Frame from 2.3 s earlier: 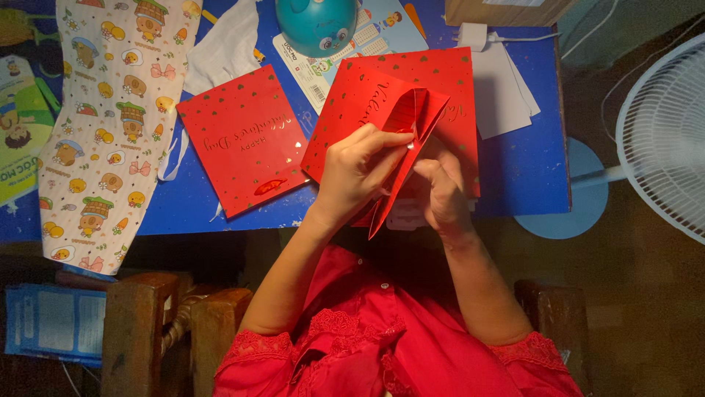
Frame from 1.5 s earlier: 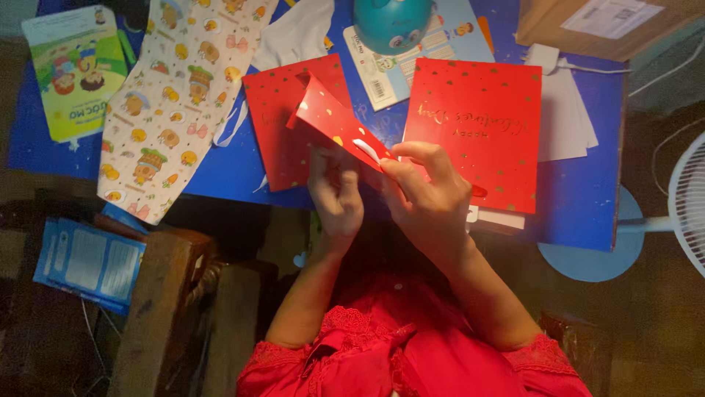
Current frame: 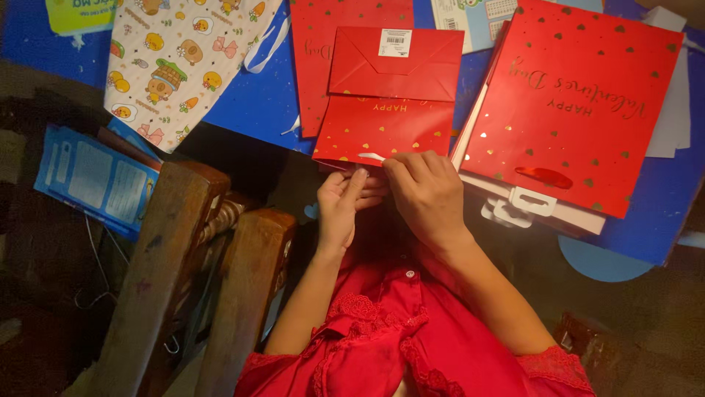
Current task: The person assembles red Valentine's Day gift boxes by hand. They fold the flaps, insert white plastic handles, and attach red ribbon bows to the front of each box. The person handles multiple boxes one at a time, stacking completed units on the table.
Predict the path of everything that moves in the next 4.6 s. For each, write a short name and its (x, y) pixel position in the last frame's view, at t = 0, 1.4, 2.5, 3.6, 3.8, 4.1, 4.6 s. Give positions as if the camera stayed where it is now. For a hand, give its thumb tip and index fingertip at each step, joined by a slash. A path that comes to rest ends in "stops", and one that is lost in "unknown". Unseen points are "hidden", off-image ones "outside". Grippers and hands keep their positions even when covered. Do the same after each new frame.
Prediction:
red Valentine's gift bag with white ribbon handle: (390, 99) (402, 113) (405, 118) stops
left hand: (360, 171)/(367, 172) (363, 177)/(369, 168) (367, 182)/(371, 177) (367, 175)/(372, 175) (366, 178)/(371, 180) (367, 175)/(377, 184) (367, 174)/(374, 174)

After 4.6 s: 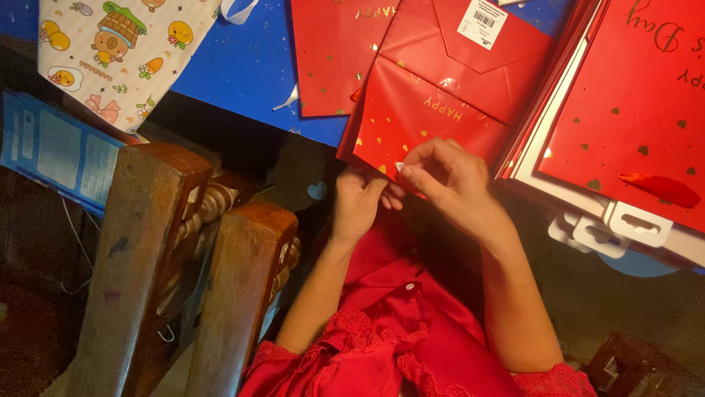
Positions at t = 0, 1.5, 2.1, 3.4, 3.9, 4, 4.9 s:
red Valentine's gift bag with white ribbon handle: (449, 94) (438, 95) (411, 110) (353, 3) (379, 6) stops
red Valentine's gift bag with red ribbon handle: (644, 97) (644, 97) (644, 97) (644, 97) (644, 97) (644, 97) (663, 66)
left hand: (386, 167)/(395, 167) (382, 172)/(392, 183) (393, 205)/(386, 216) (352, 95)/(362, 73) (572, 242)/(598, 225) (634, 249)/(690, 241) (656, 163)/(661, 155)
right hand: (409, 168)/(413, 164) (424, 209)/(438, 182) (433, 222)/(430, 218) (473, 269)/(480, 260) outside (694, 266)/outside outside

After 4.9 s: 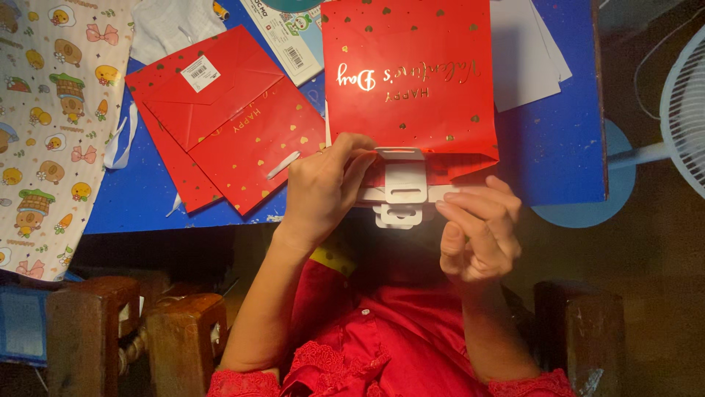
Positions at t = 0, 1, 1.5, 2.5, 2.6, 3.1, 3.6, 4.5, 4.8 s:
red Valentine's gift bag with red ribbon handle: (410, 83) (394, 72) (388, 74) (271, 162) (260, 162) (262, 164) (266, 162) (255, 167) (253, 167)
left hand: (371, 154)/(366, 149) (374, 140)/(372, 131) (367, 123)/(369, 131) (263, 250)/(267, 241) (266, 252)/(273, 242) (238, 241)/(241, 226) (246, 232)/(243, 217) (231, 232)/(220, 229) (226, 229)/(220, 228)
right hand: (447, 223)/(439, 205) (428, 174)/(430, 137) (427, 178)/(422, 153) (258, 286)/(238, 276) (255, 270)/(233, 249) (276, 247)/(267, 239) (290, 232)/(286, 224) stops

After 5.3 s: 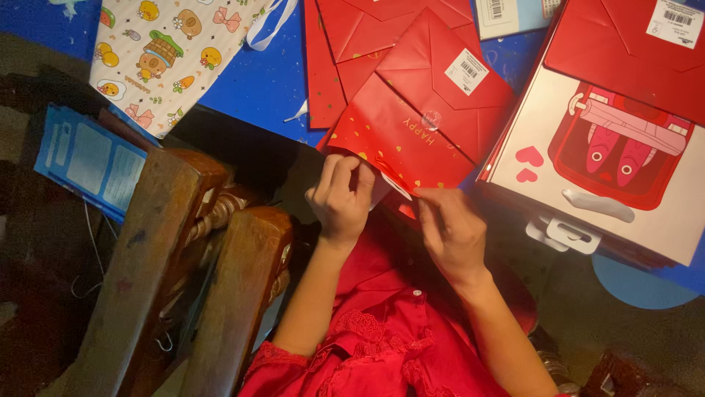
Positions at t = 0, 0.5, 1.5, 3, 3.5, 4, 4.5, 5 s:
red Valentine's gift bag with red ribbon handle: (423, 110) (420, 112) (415, 118) (363, 24) stops
white 'Packed with Love' gift bag: (608, 124) (608, 124) (608, 124) (608, 124) (608, 124) (622, 106) (484, 36) (410, 112)
left hand: (362, 161)/(357, 164) (358, 184)/(357, 171) (367, 176)/(356, 172) (560, 215)/(591, 204) (564, 209)/(594, 178) (570, 180)/(619, 159) (447, 120)/(444, 86) (381, 202)/(353, 178)
right hand: (421, 200)/(421, 192) (410, 212)/(409, 202) (410, 231)/(410, 225) (602, 247)/(625, 228) (649, 256)/(661, 236) (676, 292)/(680, 276) (594, 281)/(589, 278) (372, 220)/(367, 194)

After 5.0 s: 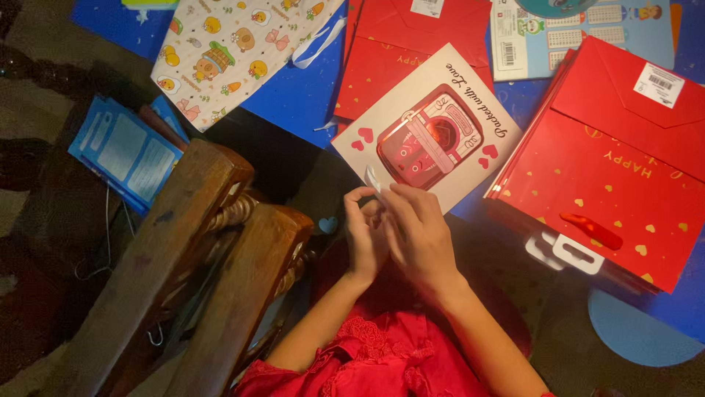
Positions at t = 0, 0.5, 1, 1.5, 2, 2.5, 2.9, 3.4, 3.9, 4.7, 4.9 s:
left hand: (395, 206)/(372, 183) (363, 194)/(354, 167) (367, 190)/(371, 172) (372, 175)/(369, 175) (371, 175)/(367, 172) (374, 171)/(371, 171) (375, 167)/(370, 168) (368, 169)/(365, 162) (356, 163)/(356, 152) (359, 178)/(368, 182) (379, 182)/(375, 189)
right hand: (388, 218)/(387, 192) (380, 198)/(387, 172) (377, 195)/(392, 163) (383, 192)/(391, 166) (385, 167)/(387, 162) (390, 164)/(391, 169) (390, 164)/(389, 172) (385, 164)/(385, 171) (388, 168)/(391, 167) (407, 206)/(405, 198) (408, 217)/(408, 208)

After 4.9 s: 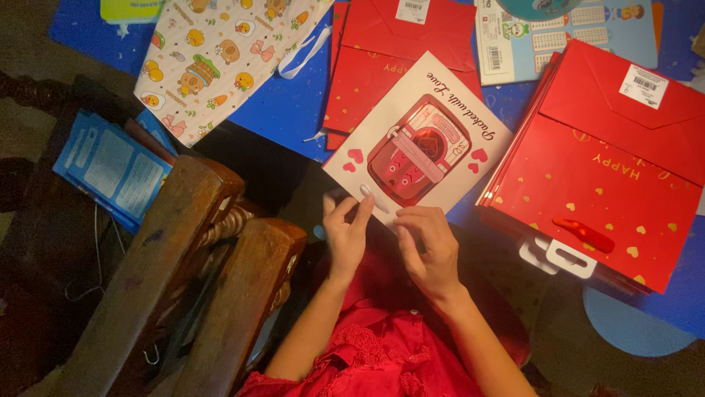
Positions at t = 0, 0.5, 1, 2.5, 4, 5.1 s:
white 'Packed with Love' gift bag: (419, 149) (385, 149) (418, 78) stops
red Valentine's gift bag with red ribbon handle: (600, 163) (600, 163) (600, 163) (598, 157) (589, 178) (597, 187)
left hand: (371, 194)/(367, 200) (330, 197)/(341, 200) (399, 195)/(372, 159) (555, 214)/(568, 190) (516, 226)/(523, 213) (523, 228)/(524, 218)
right hand: (401, 227)/(401, 219) (415, 246)/(416, 241) (451, 267)/(460, 265) (620, 301)/(632, 294) (534, 239)/(548, 239) (558, 227)/(567, 229)

